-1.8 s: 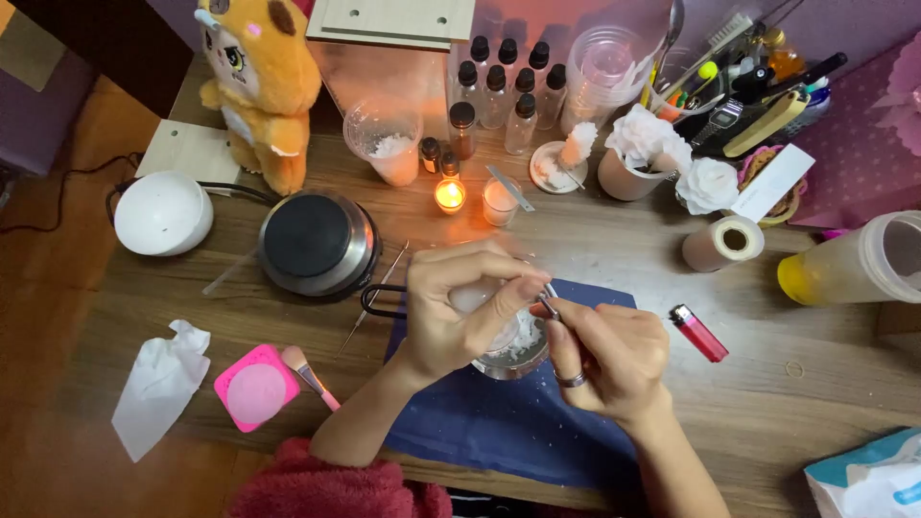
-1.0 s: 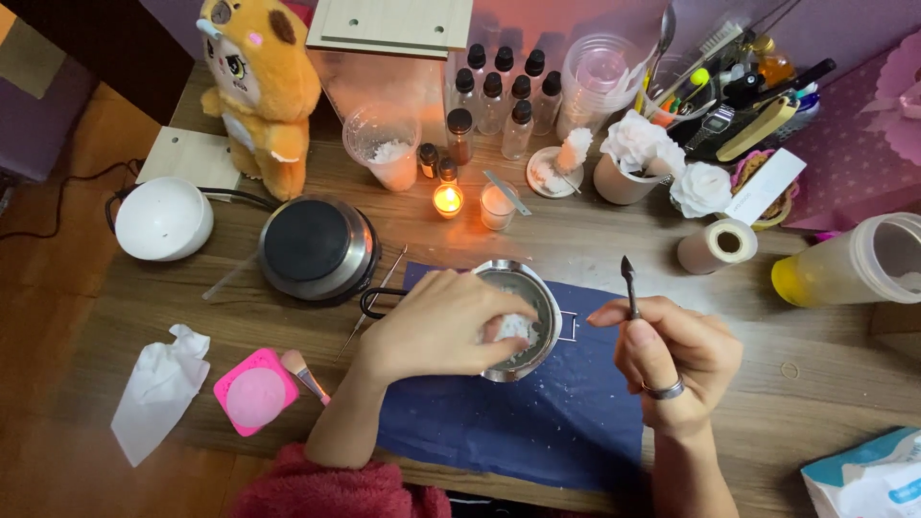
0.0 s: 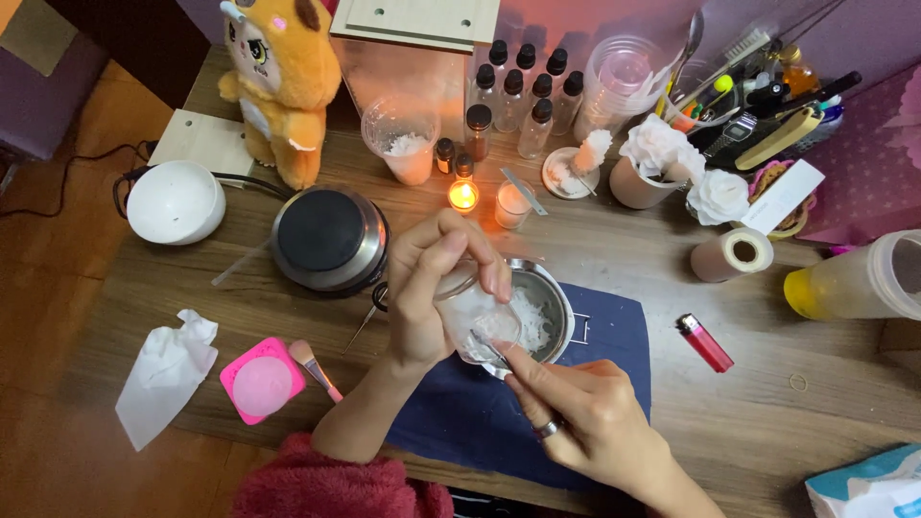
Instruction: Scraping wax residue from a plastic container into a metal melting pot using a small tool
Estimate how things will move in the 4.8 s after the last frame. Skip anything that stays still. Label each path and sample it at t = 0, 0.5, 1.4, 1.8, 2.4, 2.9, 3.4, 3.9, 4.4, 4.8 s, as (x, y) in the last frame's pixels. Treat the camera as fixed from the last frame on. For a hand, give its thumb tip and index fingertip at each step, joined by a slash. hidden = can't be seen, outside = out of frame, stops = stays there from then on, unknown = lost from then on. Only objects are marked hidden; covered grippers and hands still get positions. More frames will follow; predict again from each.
small clear container with white wax: (473, 312) (486, 328) (480, 332) (490, 330) (469, 322) (466, 327) (471, 318) (482, 321) (490, 322) (436, 296)
small metal scraping tool: (508, 364) (511, 371) (502, 380) (497, 378) (489, 369) (484, 370) (487, 366) (489, 361) (489, 354) (487, 330)
left hand: (461, 236)/(480, 267) (476, 261)/(492, 295) (463, 253)/(489, 297) (462, 249)/(496, 297) (429, 227)/(445, 272) (452, 244)/(460, 290) (446, 242)/(461, 290) (452, 239)/(469, 285) (454, 241)/(472, 286) (385, 216)/(399, 251)
right hand: (517, 382)/(499, 342) (517, 387)/(499, 350) (510, 401)/(491, 368) (500, 385)/(486, 359) (496, 392)/(472, 354) (500, 397)/(473, 363) (496, 385)/(475, 353) (494, 376)/(478, 348) (490, 365)/(473, 338) (492, 353)/(487, 320)

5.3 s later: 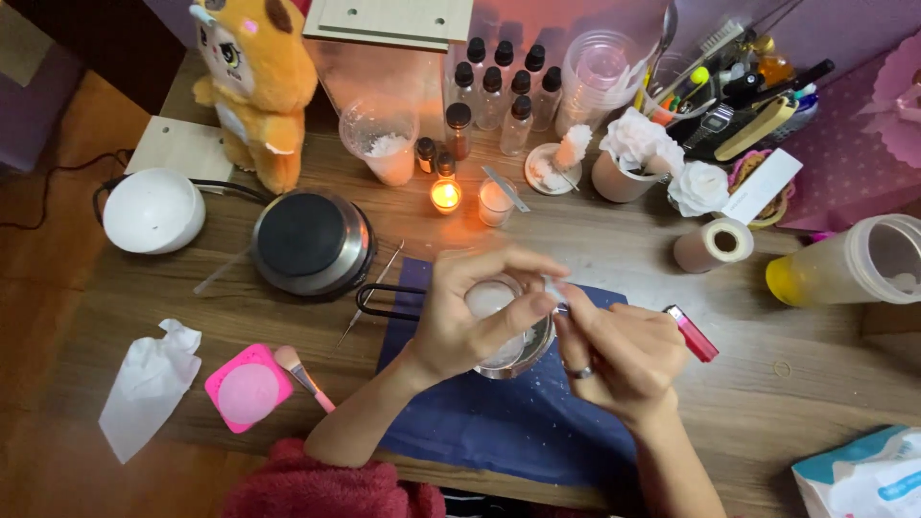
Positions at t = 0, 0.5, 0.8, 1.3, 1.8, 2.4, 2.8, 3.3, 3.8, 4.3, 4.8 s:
small clear container with white wax: (492, 314) (490, 310) (470, 315) (484, 246) (473, 287) (469, 320) (466, 322) (478, 319) (469, 321) (474, 329) (477, 325)
small metal scraping tool: (563, 307) (592, 295) (598, 300) (595, 292) (530, 350) (521, 362) (516, 360) (511, 359) (520, 355) (520, 372) (515, 371)
left hand: (555, 302)/(563, 273) (552, 295)/(576, 285) (502, 277)/(525, 287) (475, 211)/(483, 203) (447, 234)/(468, 246) (419, 257)/(454, 288) (422, 261)/(457, 292) (433, 266)/(464, 289) (426, 258)/(453, 291) (452, 267)/(477, 305) (441, 268)/(470, 300)
right hand: (565, 312)/(561, 288) (593, 306)/(585, 282) (593, 320)/(586, 290) (601, 329)/(592, 274) (549, 366)/(540, 330) (556, 371)/(534, 343) (559, 366)/(532, 344) (540, 381)/(525, 344) (559, 361)/(533, 339) (554, 387)/(539, 357) (545, 388)/(534, 358)

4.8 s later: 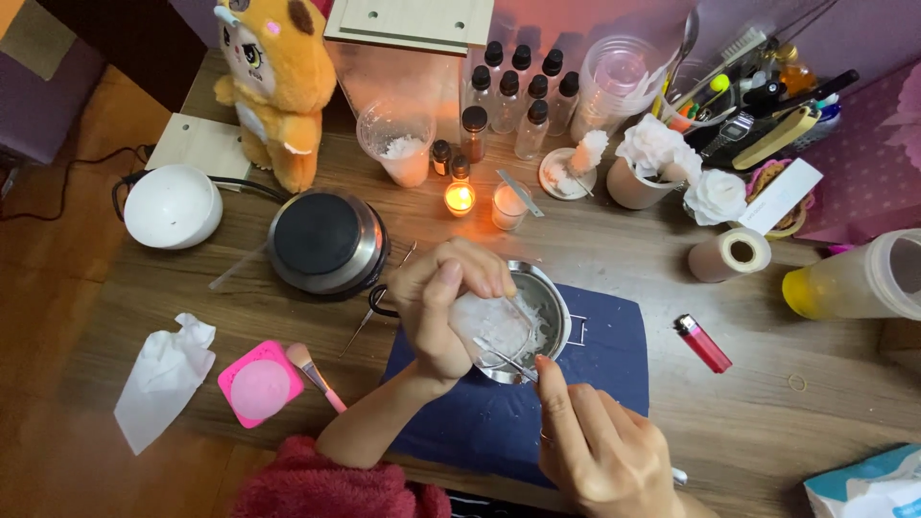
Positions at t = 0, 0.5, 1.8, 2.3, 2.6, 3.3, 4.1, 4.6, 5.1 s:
small clear container with white wax: (491, 324) (492, 324) (448, 270) (409, 252) (493, 291) (490, 294) (477, 295) (473, 300) (475, 312)
small metal scraping tool: (527, 371) (520, 368) (470, 303) (533, 282) (573, 279) (589, 274) (597, 308) (515, 350) (510, 369)
left hand: (456, 266)/(485, 299) (456, 265)/(487, 297) (372, 227)/(409, 256) (327, 208)/(369, 239) (530, 249)/(534, 257) (551, 262)/(556, 265) (496, 241)/(502, 271) (428, 223)/(465, 265) (451, 235)/(474, 288)
right hand: (557, 389)/(546, 359) (539, 379)/(538, 350) (469, 315)/(463, 294) (532, 294)/(526, 270) (585, 282)/(578, 264) (607, 270)/(596, 259) (615, 316)/(603, 290) (533, 372)/(517, 335) (527, 397)/(513, 354)

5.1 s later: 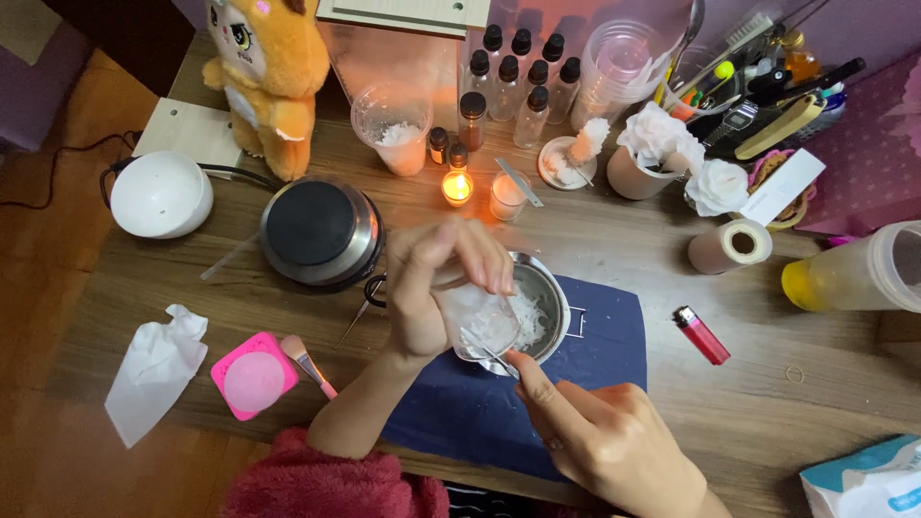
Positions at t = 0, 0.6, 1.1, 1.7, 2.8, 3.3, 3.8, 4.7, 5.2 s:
small clear container with white wax: (476, 314) (471, 321) (486, 320) (479, 319) (472, 289) (480, 314) (494, 323) (484, 326) (482, 328)
small metal scraping tool: (511, 370) (511, 373) (512, 369) (492, 362) (521, 347) (509, 355) (511, 354) (514, 364) (515, 369)
left hand: (452, 234)/(476, 289) (449, 240)/(476, 297) (470, 235)/(497, 293) (439, 231)/(467, 288) (427, 214)/(453, 249) (433, 243)/(467, 289) (451, 259)/(484, 300) (454, 255)/(483, 305) (451, 262)/(482, 306)
right hand: (527, 398)/(514, 355) (526, 393)/(514, 361) (524, 396)/(515, 358) (505, 385)/(496, 350) (540, 355)/(525, 325) (526, 373)/(514, 341) (526, 377)/(514, 343) (527, 388)/(515, 348) (531, 392)/(516, 354)

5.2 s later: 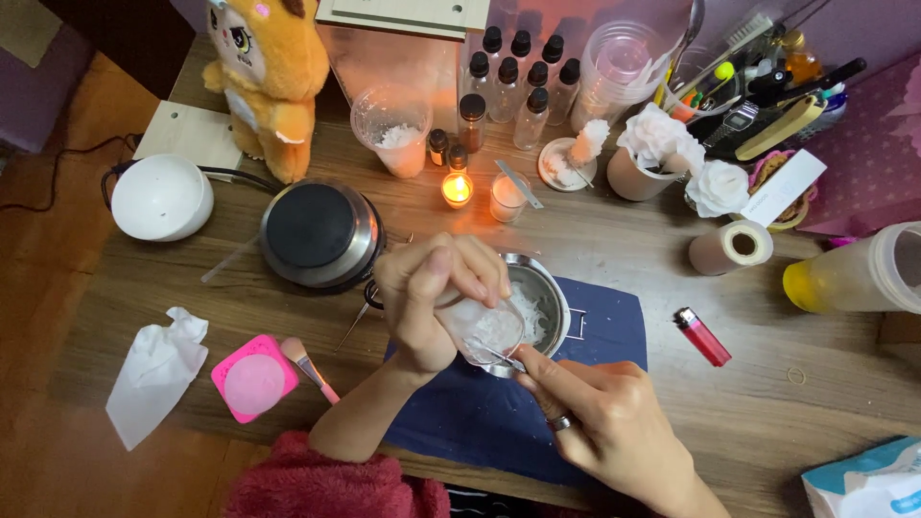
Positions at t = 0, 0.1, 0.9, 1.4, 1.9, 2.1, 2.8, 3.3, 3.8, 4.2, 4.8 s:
small metal scraping tool: (512, 364) (511, 364) (518, 359) (518, 361) (516, 366) (519, 366) (511, 374) (504, 377) (499, 363) (514, 355) (482, 349)
left hand: (446, 256)/(478, 301) (461, 278)/(493, 314) (403, 239)/(443, 285) (445, 248)/(477, 301) (446, 261)/(472, 308) (457, 260)/(481, 309) (413, 259)/(452, 308) (397, 272)/(436, 311) (399, 273)/(442, 302) (424, 267)/(458, 300) (406, 237)/(442, 292)
right hand: (529, 387)/(513, 350) (529, 390)/(512, 352) (536, 385)/(522, 345) (533, 387)/(525, 349) (532, 390)/(519, 353) (534, 389)/(524, 350) (523, 385)/(514, 356) (535, 398)/(502, 360) (532, 387)/(503, 349) (550, 368)/(521, 340) (489, 352)/(483, 372)

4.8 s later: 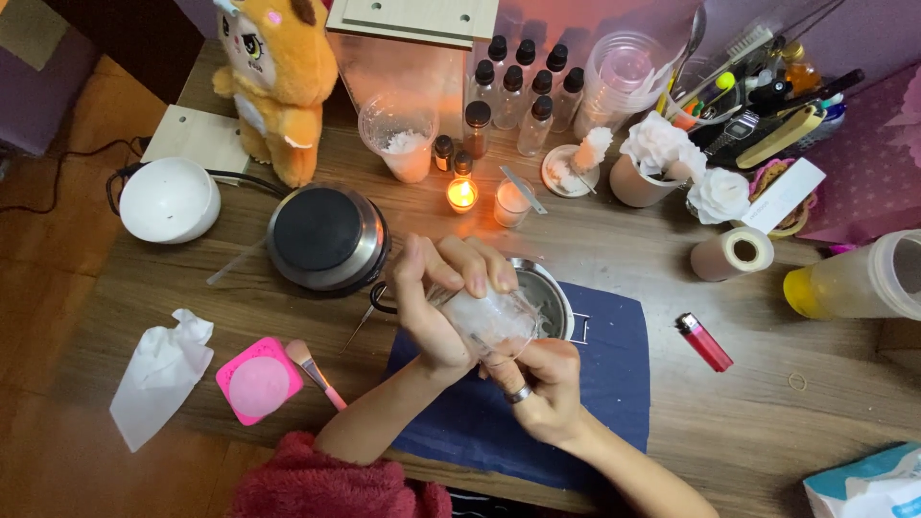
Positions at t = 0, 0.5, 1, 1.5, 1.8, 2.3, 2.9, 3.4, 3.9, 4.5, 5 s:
small clear container with white wax: (486, 317) (486, 315) (430, 278) (518, 312) (524, 318) (526, 318) (504, 342) (483, 326) (466, 290) (521, 313) (531, 297)
small metal scraping tool: (485, 353) (482, 349) (494, 366) (586, 308) (592, 297) (580, 307) (618, 295) (603, 298) (596, 314) (580, 392) (608, 381)
left hand: (412, 241)/(447, 296) (411, 226)/(444, 284) (356, 209)/(384, 250) (549, 294)/(571, 257) (552, 267)/(575, 264) (578, 293)/(590, 285) (572, 316)/(566, 335) (555, 307)/(562, 309) (445, 205)/(451, 244) (480, 254)/(497, 284) (516, 224)/(539, 257)
right hand: (492, 356)/(485, 375) (488, 352)/(481, 381) (508, 347)/(491, 375) (594, 315)/(595, 317) (598, 303)/(596, 309) (599, 313)/(574, 341) (564, 318)/(569, 296) (554, 323)/(561, 324) (557, 328)/(593, 353) (526, 345)/(539, 339) (586, 387)/(575, 349)

